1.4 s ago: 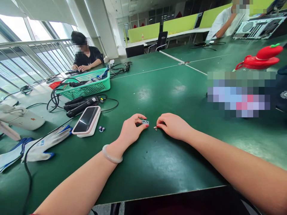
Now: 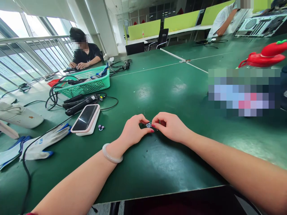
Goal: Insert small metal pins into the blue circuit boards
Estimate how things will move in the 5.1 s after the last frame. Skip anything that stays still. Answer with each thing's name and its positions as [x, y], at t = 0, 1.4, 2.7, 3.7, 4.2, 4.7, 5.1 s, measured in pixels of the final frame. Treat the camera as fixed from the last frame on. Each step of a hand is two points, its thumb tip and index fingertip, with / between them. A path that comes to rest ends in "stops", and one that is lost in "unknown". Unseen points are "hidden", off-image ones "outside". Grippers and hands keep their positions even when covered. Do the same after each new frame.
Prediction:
small metal pin: [157, 128] [157, 128] [157, 128] [154, 123] [153, 121] [151, 124] hidden
left hand: [153, 130]/[147, 125] [154, 132]/[147, 126] [153, 128]/[144, 123] [153, 129]/[145, 124] [154, 131]/[146, 126] [154, 131]/[147, 126] [149, 123]/[146, 120]
right hand: [155, 124]/[154, 127] [153, 124]/[152, 127] [151, 121]/[152, 122] [157, 123]/[158, 126] [159, 120]/[158, 123] [155, 124]/[152, 127] [157, 119]/[156, 122]

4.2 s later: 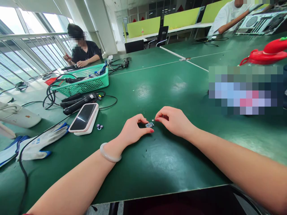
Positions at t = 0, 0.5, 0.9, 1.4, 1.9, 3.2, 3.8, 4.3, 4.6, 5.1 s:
small blue circuit board: [149, 125] [148, 125] [146, 121] [129, 118] [117, 116] [150, 112] [141, 110] [144, 111] [148, 114] [154, 115]
left hand: [153, 131]/[146, 125] [153, 131]/[147, 125] [148, 123]/[145, 119] [116, 117]/[117, 114] [117, 115]/[118, 115] [150, 108]/[151, 107] [140, 105]/[143, 105] [145, 108]/[147, 106] [148, 116]/[151, 108] [156, 119]/[157, 110]
right hand: [158, 119]/[157, 123] [154, 123]/[152, 126] [157, 118]/[156, 122] [164, 110]/[162, 114] [162, 113]/[161, 117] [156, 124]/[151, 117] [149, 123]/[144, 114] [156, 119]/[153, 122] [159, 114]/[157, 114] [159, 113]/[158, 110]

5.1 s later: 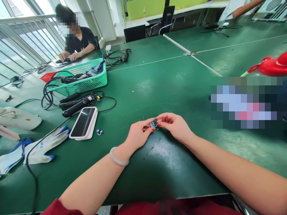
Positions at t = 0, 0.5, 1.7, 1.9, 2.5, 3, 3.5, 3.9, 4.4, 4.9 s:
small blue circuit board: [153, 125] [154, 126] [144, 119] [144, 119] [144, 119] [145, 120] [146, 120] [151, 125] [151, 125] [144, 117]
left hand: [154, 129]/[156, 119] [154, 131]/[158, 120] [148, 122]/[147, 116] [148, 122]/[147, 116] [148, 122]/[147, 116] [146, 120]/[147, 116] [147, 121]/[148, 116] [154, 128]/[153, 123] [154, 129]/[153, 123] [146, 119]/[143, 116]
right hand: [158, 124]/[157, 120] [157, 126]/[155, 118] [148, 130]/[151, 131] [148, 130]/[151, 130] [152, 129]/[154, 130] [152, 128]/[154, 129] [155, 123]/[155, 127] [155, 123]/[154, 126] [155, 125]/[153, 126] [149, 134]/[147, 131]

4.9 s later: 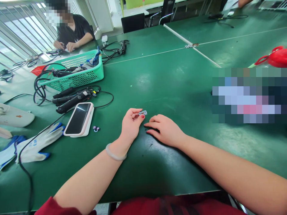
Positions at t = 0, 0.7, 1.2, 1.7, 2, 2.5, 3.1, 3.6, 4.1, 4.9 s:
small blue circuit board: [143, 113] [149, 118] [149, 118] [149, 117] [149, 118] [151, 121] [149, 117] [129, 115] [114, 113] [133, 117]
left hand: [145, 114]/[141, 111] [154, 123]/[147, 118] [151, 121]/[147, 117] [152, 120]/[146, 115] [152, 121]/[147, 116] [155, 126]/[149, 120] [152, 120]/[149, 114] [111, 115]/[114, 112] [115, 115]/[116, 112] [132, 112]/[135, 109]
right hand: [147, 131]/[145, 127] [154, 117]/[152, 119] [157, 121]/[151, 118] [158, 122]/[158, 125] [158, 121]/[158, 123] [157, 119]/[156, 122] [157, 118]/[152, 117] [162, 116]/[158, 115] [161, 117]/[157, 116] [157, 123]/[154, 120]

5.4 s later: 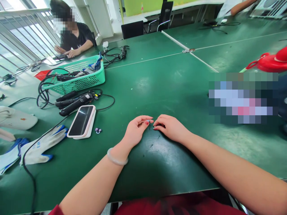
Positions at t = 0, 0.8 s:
left hand: [149, 121]/[151, 119] [152, 127]/[156, 119]
right hand: [154, 127]/[154, 128] [157, 124]/[156, 121]

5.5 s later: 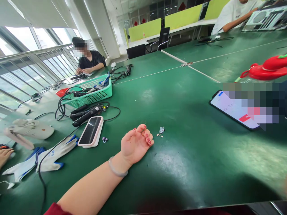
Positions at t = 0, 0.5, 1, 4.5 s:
left hand: [137, 129]/[142, 129] [130, 124]/[134, 128] [131, 121]/[125, 135] [150, 115]/[158, 110]

